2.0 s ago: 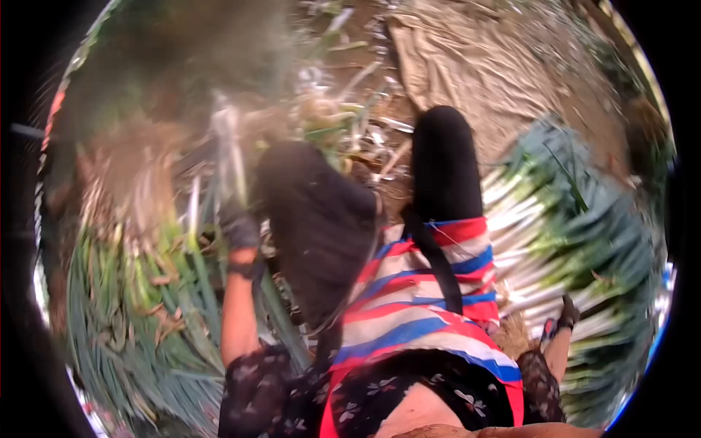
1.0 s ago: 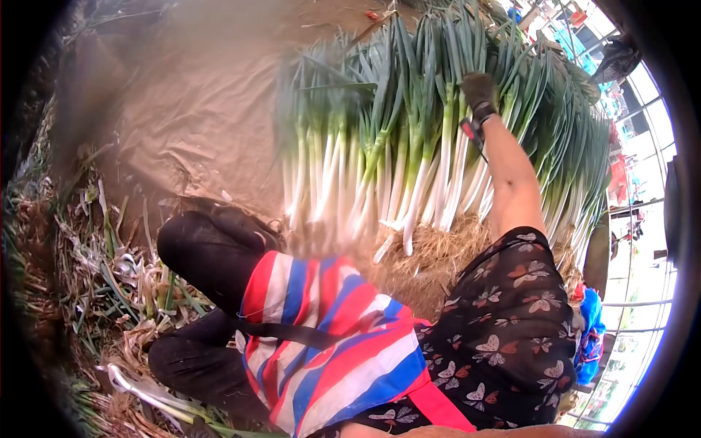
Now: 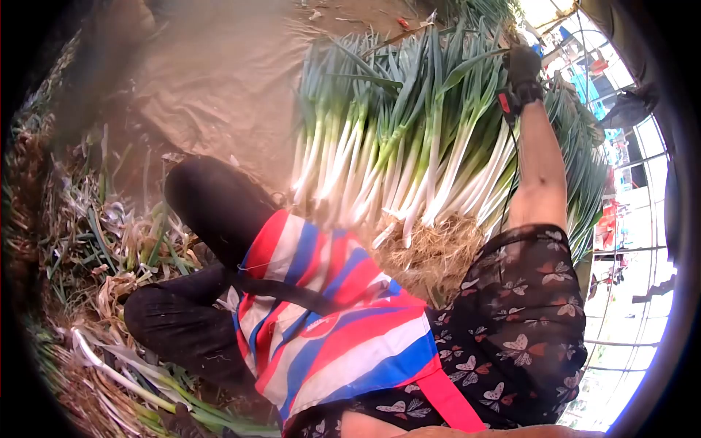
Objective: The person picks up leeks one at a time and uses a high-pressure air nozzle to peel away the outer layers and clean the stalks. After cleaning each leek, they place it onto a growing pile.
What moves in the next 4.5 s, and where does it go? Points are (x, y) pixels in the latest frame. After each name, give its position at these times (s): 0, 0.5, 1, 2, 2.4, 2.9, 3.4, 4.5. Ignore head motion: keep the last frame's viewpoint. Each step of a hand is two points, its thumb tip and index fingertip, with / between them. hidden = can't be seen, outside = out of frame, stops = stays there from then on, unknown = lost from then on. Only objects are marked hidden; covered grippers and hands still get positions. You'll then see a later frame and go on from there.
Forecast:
peeled leek: hidden (410, 175) (372, 183) (438, 177) (493, 156) hidden hidden hidden
peeled leek: (164, 405) (161, 369) (161, 369) (161, 369) (161, 369) (158, 369) (161, 377) (219, 414)
left hand: (184, 395)/(170, 390) (134, 340)/(115, 333) (194, 284)/(180, 263) (402, 195)/(398, 192) (319, 165)/(322, 160) (166, 375)/(146, 387) (178, 369)/(178, 377) (247, 417)/(243, 417)
right hand: (504, 59)/(507, 59) (415, 222)/(418, 222) (386, 197)/(396, 179) (440, 196)/(434, 196) (479, 161)/(475, 165) (449, 182)/(460, 174) (215, 220)/(192, 208) (105, 322)/(71, 308)

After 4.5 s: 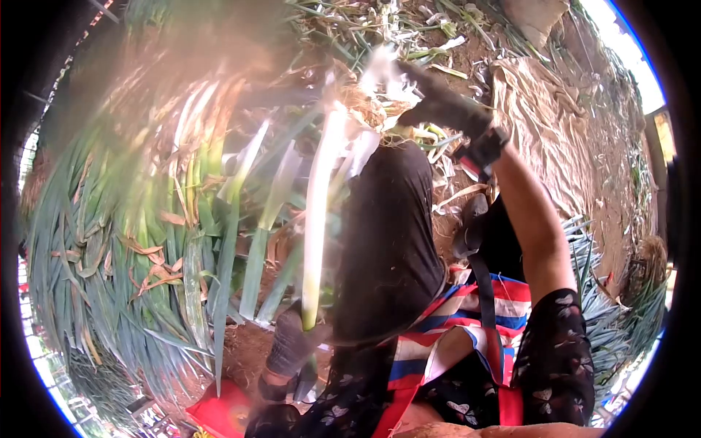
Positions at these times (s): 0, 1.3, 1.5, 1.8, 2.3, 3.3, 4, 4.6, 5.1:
peeled leek: (311, 290) (483, 320) (551, 351) (576, 416) hidden hidden hidden hidden hidden
loose leek leaves: (263, 224) hidden hidden hidden hidden (316, 234) hidden hidden hidden
bunch of unpeeled leeks: hidden hidden hidden hidden hidden hidden (182, 168) (173, 231) (188, 217)
left hand: (328, 327)/(318, 318) (375, 321)/(367, 297) (489, 341)/(504, 312) (562, 277)/(583, 230) (481, 233)/(483, 161) (322, 270)/(302, 233) (200, 176)/(164, 172) (205, 270)/(168, 265) (200, 262)/(176, 252)
right hand: (404, 121)/(394, 59) (520, 239)/(520, 229) (536, 326)/(539, 327) (573, 417)/(572, 418) (515, 427)/(515, 430) (445, 273)/(433, 261) (453, 265)/(451, 253) (444, 238)/(443, 235) (450, 261)/(456, 254)

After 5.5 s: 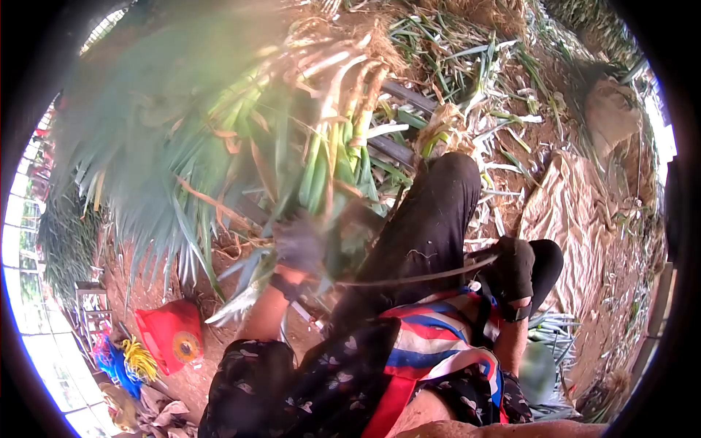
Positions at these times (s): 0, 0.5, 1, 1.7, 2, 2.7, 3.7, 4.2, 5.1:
air nozzle with hose: (490, 260) (351, 187) (381, 194) (369, 204) (375, 204) (370, 216) (394, 191) (388, 162) (378, 131)
bunch of unpeeled leeks: (329, 153) (319, 142) (319, 142) (319, 142) hidden hidden hidden hidden hidden
thick leek: hidden (359, 137) (359, 137) (359, 137) (361, 130) (361, 143) (365, 158) (359, 163) (353, 156)
left hand: (323, 232)/(296, 208) (362, 233)/(366, 224) (358, 247)/(353, 236) (331, 164)/(328, 160) (367, 163)/(352, 157) (353, 145)/(349, 147) (371, 184)/(361, 168) (328, 185)/(335, 185) (341, 181)/(342, 184)
right hand: (492, 252)/(496, 254) (358, 255)/(358, 241) (362, 205)/(360, 208) (347, 232)/(357, 223) (354, 226)/(357, 219) (353, 247)/(355, 237) (372, 219)/(376, 213) (368, 182)/(372, 177) (361, 153)/(361, 149)

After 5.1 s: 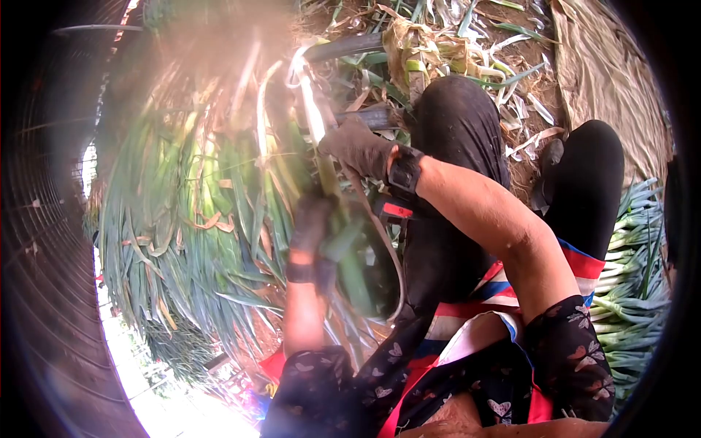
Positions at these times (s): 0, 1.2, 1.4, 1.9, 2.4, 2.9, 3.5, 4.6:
air nozzle with hose: (330, 120) (384, 142) (392, 149) (406, 141) (335, 209) (350, 190) (353, 219) (362, 178)
thick leek: (325, 164) (361, 157) (378, 167) (399, 155) (397, 179) stops
leek: hidden hidden hidden (294, 155) (285, 159) (295, 132) (305, 152) (330, 147)
left hand: (331, 198)/(335, 197) (371, 210)/(369, 207) (387, 216)/(383, 211) (383, 197)/(380, 197) (295, 283)/(289, 268) (309, 144)/(299, 144) (298, 150)/(296, 151) (342, 165)/(321, 156)
right hand: (328, 157)/(326, 152) (374, 197)/(380, 193) (383, 196)/(387, 194) (382, 180)/(386, 182) (329, 246)/(332, 232) (351, 237)/(352, 225) (354, 257)/(352, 243) (358, 221)/(359, 210)

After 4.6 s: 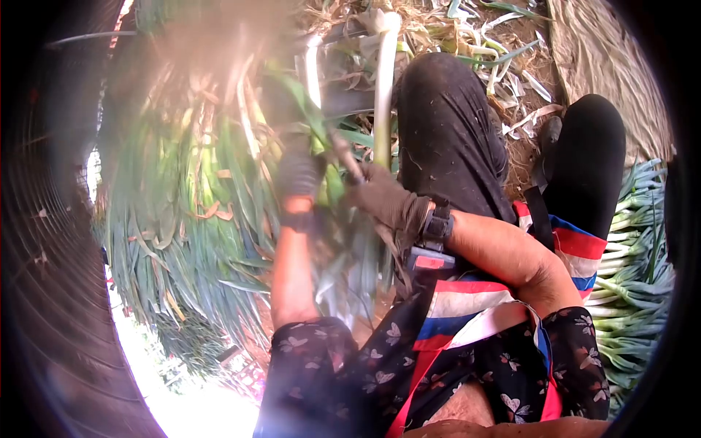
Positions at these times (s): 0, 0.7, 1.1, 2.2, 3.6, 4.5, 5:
air nozzle with hose: (348, 159) (349, 158) (362, 150) (349, 148) (353, 169) (324, 184) (331, 174)
leek: (318, 131) (335, 169) (332, 167) (311, 161) (317, 138) stops
thin leek: hidden hidden hidden (254, 156) (254, 156) (279, 162) (314, 202)
left hand: (332, 148)/(311, 141) (349, 208)/(341, 204) (347, 200)/(331, 193) (329, 178)/(329, 175) (137, 76)/(139, 77) (294, 180)/(280, 167) (338, 227)/(319, 217)
right hand: (346, 200)/(348, 190) (342, 197)/(345, 191) (349, 188)/(352, 188) (341, 188)/(343, 182) (346, 204)/(348, 197) (330, 221)/(334, 220) (334, 222)/(335, 221)

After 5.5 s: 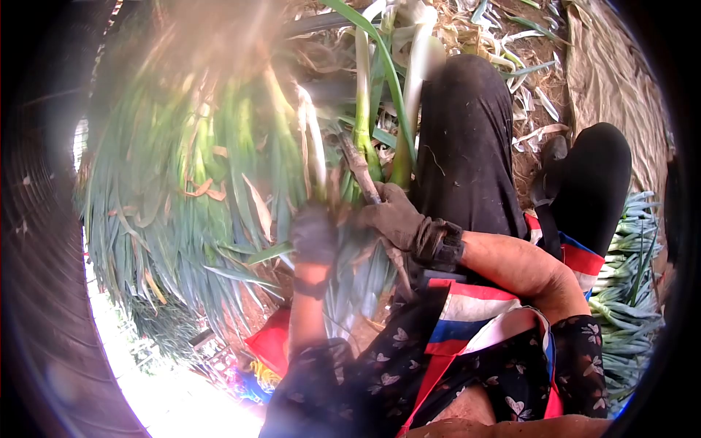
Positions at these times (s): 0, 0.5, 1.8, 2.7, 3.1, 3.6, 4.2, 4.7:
air nozzle with hose: (359, 170) (351, 173) (416, 152) (326, 168) (328, 185) (326, 185) (331, 154) (304, 151)
thin leek: (320, 186) (323, 182) (388, 101) (357, 98) stops
leek: (285, 115) (285, 115) (285, 115) (281, 123) (295, 133) (294, 132) (311, 185) (308, 201)
left hand: (320, 216)/(312, 209) (323, 218)/(313, 210) (370, 129)/(376, 102) (283, 135)/(272, 125) (303, 153)/(287, 135) (305, 158)/(294, 146) (343, 223)/(322, 207) (336, 247)/(327, 232)
right hand: (361, 215)/(354, 210) (358, 215)/(344, 208) (386, 199)/(385, 191) (338, 221)/(324, 215) (331, 235)/(331, 212) (339, 234)/(325, 233) (337, 206)/(327, 205) (309, 185)/(313, 189)

